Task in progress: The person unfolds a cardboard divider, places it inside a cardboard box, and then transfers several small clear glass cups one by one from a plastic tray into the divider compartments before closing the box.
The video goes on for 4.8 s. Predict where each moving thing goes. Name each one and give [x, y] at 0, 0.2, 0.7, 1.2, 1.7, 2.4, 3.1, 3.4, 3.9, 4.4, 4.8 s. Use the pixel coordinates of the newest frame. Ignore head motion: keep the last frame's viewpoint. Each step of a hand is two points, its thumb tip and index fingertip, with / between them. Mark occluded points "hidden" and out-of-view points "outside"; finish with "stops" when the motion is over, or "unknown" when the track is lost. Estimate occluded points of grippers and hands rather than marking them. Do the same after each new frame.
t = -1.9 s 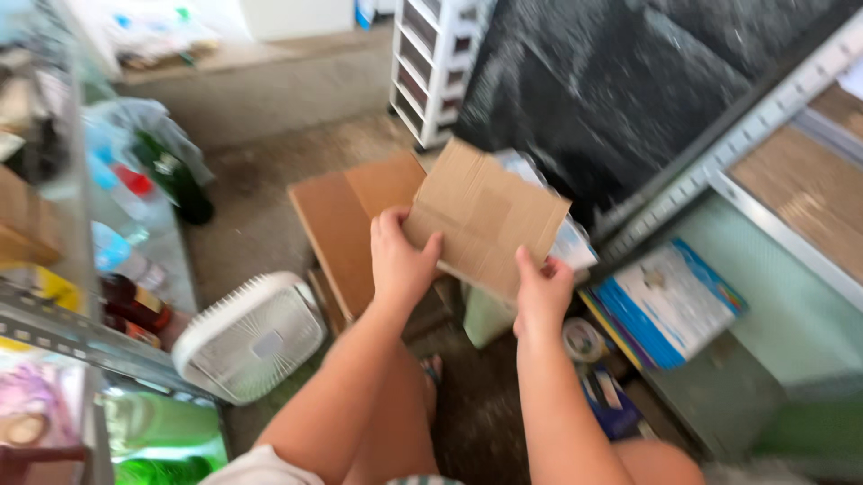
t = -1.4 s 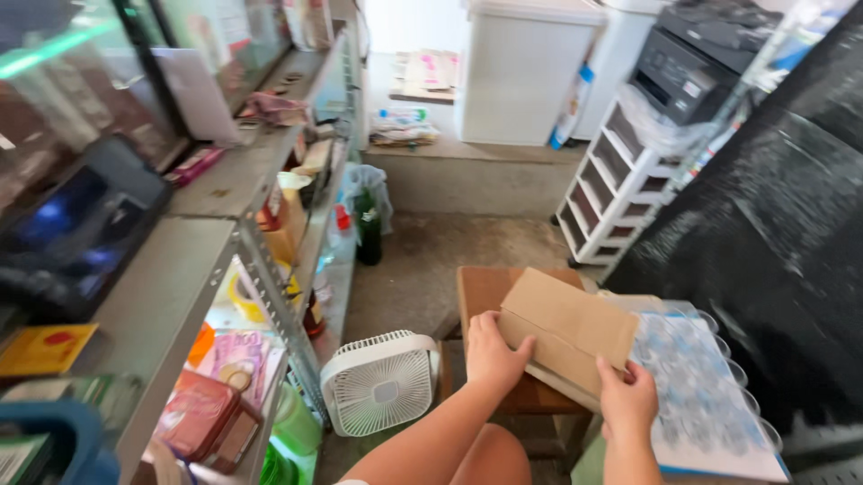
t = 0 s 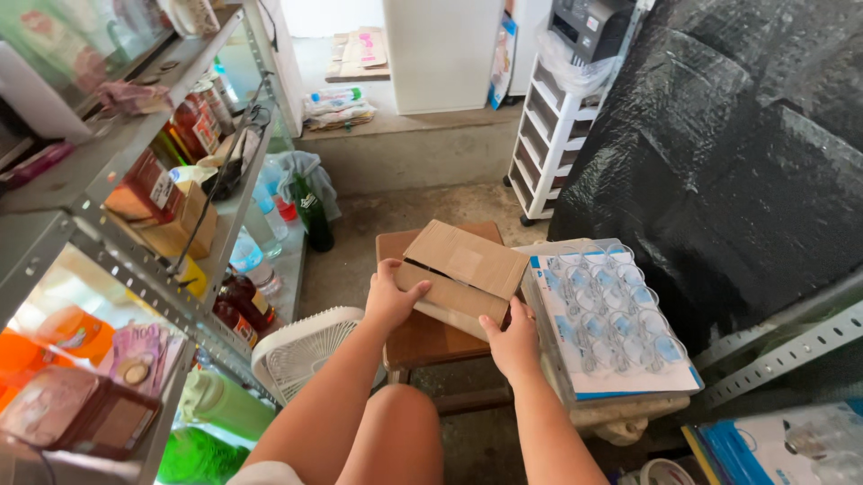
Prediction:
brown cardboard box with dividers: [461, 276] [463, 277] [463, 276] [459, 278] [456, 276] [460, 276] [460, 291] [462, 287] [451, 293] [460, 288] [455, 284]
left hand: [432, 284]/[399, 266] [433, 284]/[403, 260] [432, 288]/[408, 260] [436, 277]/[411, 273] [432, 284]/[413, 266] [402, 281]/[375, 269] [361, 294]/[359, 275] [353, 292]/[354, 274] [330, 288]/[321, 269] [353, 269]/[329, 236] [440, 300]/[432, 270]
right hand: [482, 318]/[514, 299] [482, 315]/[517, 296] [484, 320]/[517, 298] [488, 325]/[511, 300] [488, 326]/[516, 298] [463, 348]/[474, 343] [468, 322]/[503, 280] [498, 301]/[509, 279] [558, 323]/[570, 327] [556, 325]/[570, 325] [539, 335]/[552, 335]

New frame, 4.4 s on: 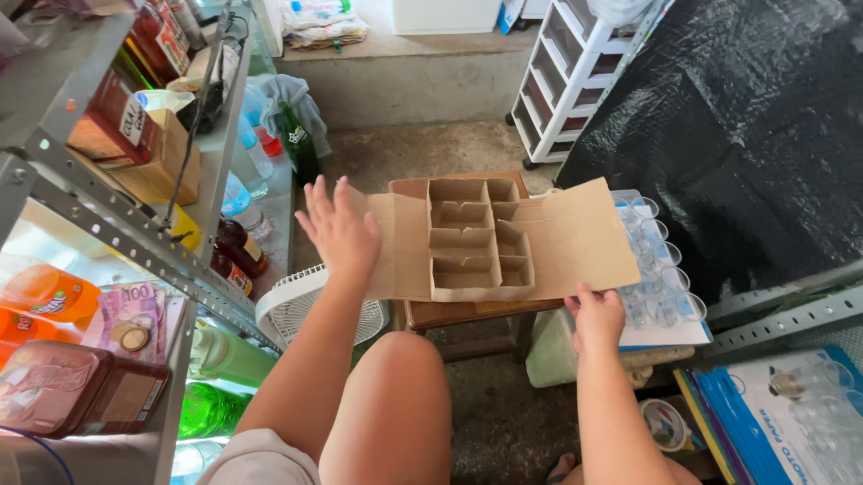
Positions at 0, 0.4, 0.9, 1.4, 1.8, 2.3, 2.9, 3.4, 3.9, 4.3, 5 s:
brown cardboard box with dividers: [477, 240] [478, 238] [480, 230] [480, 230] [482, 231] [479, 226] [469, 219] stops
small clear glass cup: [628, 313] [628, 313] [628, 313] [628, 313] [628, 313] [628, 313] [628, 313] [629, 324] [624, 319] [625, 320] [528, 235]
left hand: [369, 220]/[341, 182] [468, 257]/[458, 223] [475, 253]/[464, 229] [473, 252]/[462, 230] [473, 252]/[464, 230] [470, 251]/[459, 231] [478, 248]/[463, 222] [576, 284]/[573, 255] [592, 332]/[602, 304] [602, 332]/[609, 307] [495, 266]/[505, 229]
right hand: [579, 281]/[591, 280] [560, 291]/[571, 290] [553, 283]/[570, 276] [524, 320]/[558, 288] [511, 338]/[525, 307] [512, 337]/[527, 304] [527, 284]/[537, 260] [604, 324]/[630, 317] [600, 326]/[634, 330] [600, 324]/[632, 327] [505, 255]/[545, 228]

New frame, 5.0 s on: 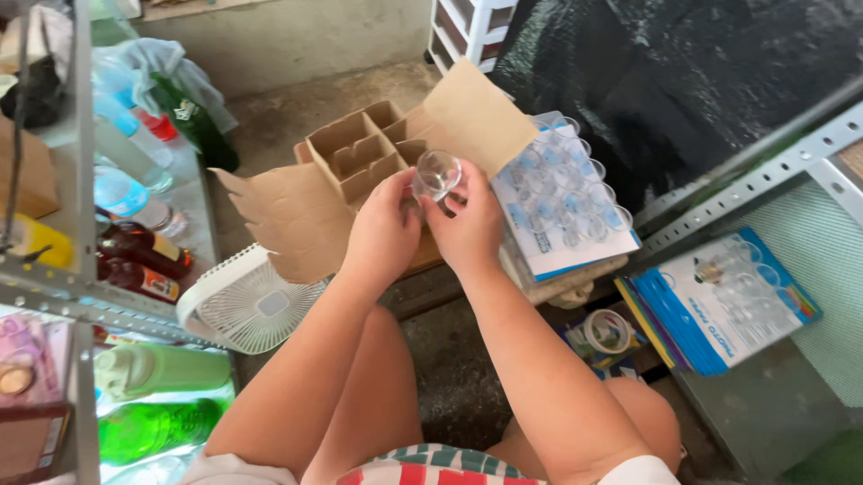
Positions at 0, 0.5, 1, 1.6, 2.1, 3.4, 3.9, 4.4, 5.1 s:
small clear glass cup: [437, 174] [384, 212] [373, 227] [377, 220] stops
small clear glass cup: [553, 207] [553, 207] [553, 207] [553, 207] [553, 207] [559, 212] [453, 168] [376, 176] [351, 193]
left hand: [411, 214]/[414, 172] [367, 241]/[363, 207] [369, 249]/[350, 211] [383, 241]/[361, 194] [539, 231]/[533, 206] [554, 240]/[541, 203] [452, 197]/[428, 158] [344, 193]/[333, 179] [339, 198]/[329, 187]
right hand: [421, 201]/[455, 164] [376, 233]/[399, 194] [371, 232]/[391, 200] [402, 224]/[411, 198] [550, 237]/[564, 229] [543, 223]/[578, 214] [443, 191]/[478, 156] [376, 193]/[379, 157] [366, 202]/[347, 175]

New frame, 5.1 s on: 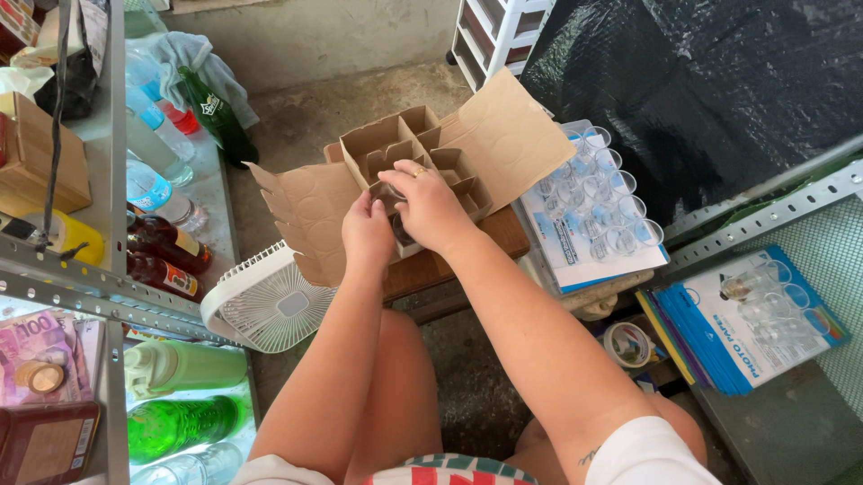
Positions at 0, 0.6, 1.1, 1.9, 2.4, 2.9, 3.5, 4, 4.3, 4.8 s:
small clear glass cup: [623, 240] [623, 240] [623, 240] [614, 241] [612, 242] [614, 245] [569, 174] [404, 129] [382, 145] [375, 159]
left hand: [376, 202]/[365, 190] [384, 205]/[381, 186] [389, 196]/[365, 177] [604, 243]/[598, 226] [596, 253]/[598, 232] [597, 255]/[603, 231] [533, 203]/[549, 163] [367, 157]/[380, 124] [364, 155]/[368, 143] [365, 154]/[365, 161]
right hand: [402, 207]/[386, 179] [391, 208]/[378, 186] [442, 192]/[429, 179] [609, 254]/[632, 245] [595, 249]/[628, 247] [596, 247]/[632, 248] [538, 185]/[592, 156] [385, 148]/[419, 104] [369, 165]/[391, 120] [360, 170]/[386, 147]

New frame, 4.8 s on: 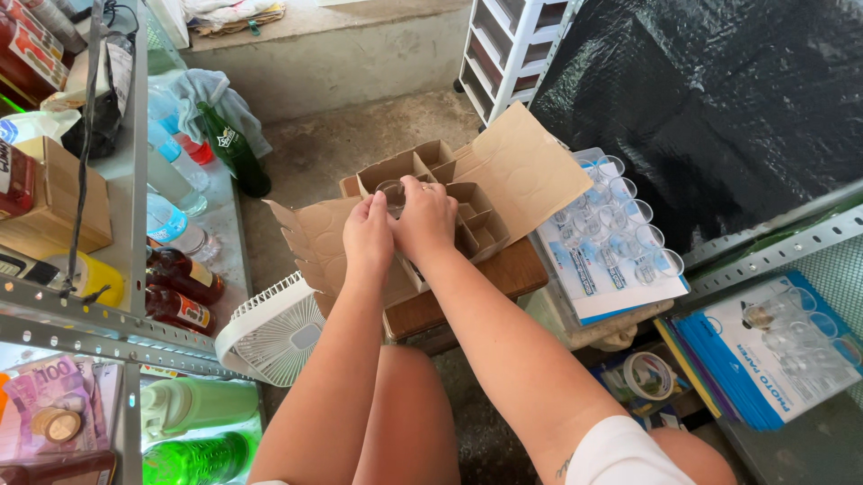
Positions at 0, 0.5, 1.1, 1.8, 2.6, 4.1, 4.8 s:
small clear glass cup: [666, 265] [666, 265] [667, 269] [669, 273] [693, 270] [380, 172] [373, 182]
left hand: [383, 194]/[382, 199] [391, 200]/[378, 198] [511, 217]/[490, 194] [654, 297]/[645, 263] [680, 305]/[685, 255] [381, 192]/[364, 168] [385, 191]/[362, 173]
right hand: [378, 208]/[402, 185] [394, 217]/[405, 184] [502, 223]/[517, 192] [665, 286]/[695, 278] [673, 281]/[707, 267] [394, 184]/[378, 158] [381, 189]/[361, 168]

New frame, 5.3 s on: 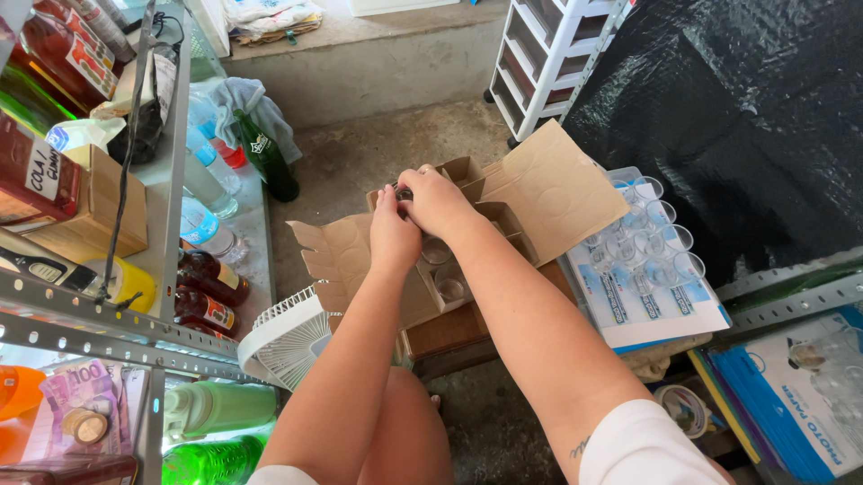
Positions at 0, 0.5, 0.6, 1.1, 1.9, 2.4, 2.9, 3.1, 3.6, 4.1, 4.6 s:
left hand: [406, 212]/[388, 189] [303, 228]/[287, 203] [288, 248]/[260, 235] [358, 252]/[332, 232] [445, 251]/[431, 218] [451, 234]/[435, 194] [455, 228]/[439, 190] [421, 184]/[406, 166] [437, 158]/[429, 182] [445, 168]/[427, 199] [446, 169]/[432, 199]
right hand: [399, 207]/[399, 192] [491, 229]/[488, 209] [509, 240]/[513, 214] [507, 250]/[518, 217] [464, 279]/[468, 259] [450, 285]/[469, 272] [467, 275]/[468, 266] [464, 275]/[468, 268] [468, 276]/[469, 267] [462, 272]/[466, 269] [446, 253]/[459, 244]

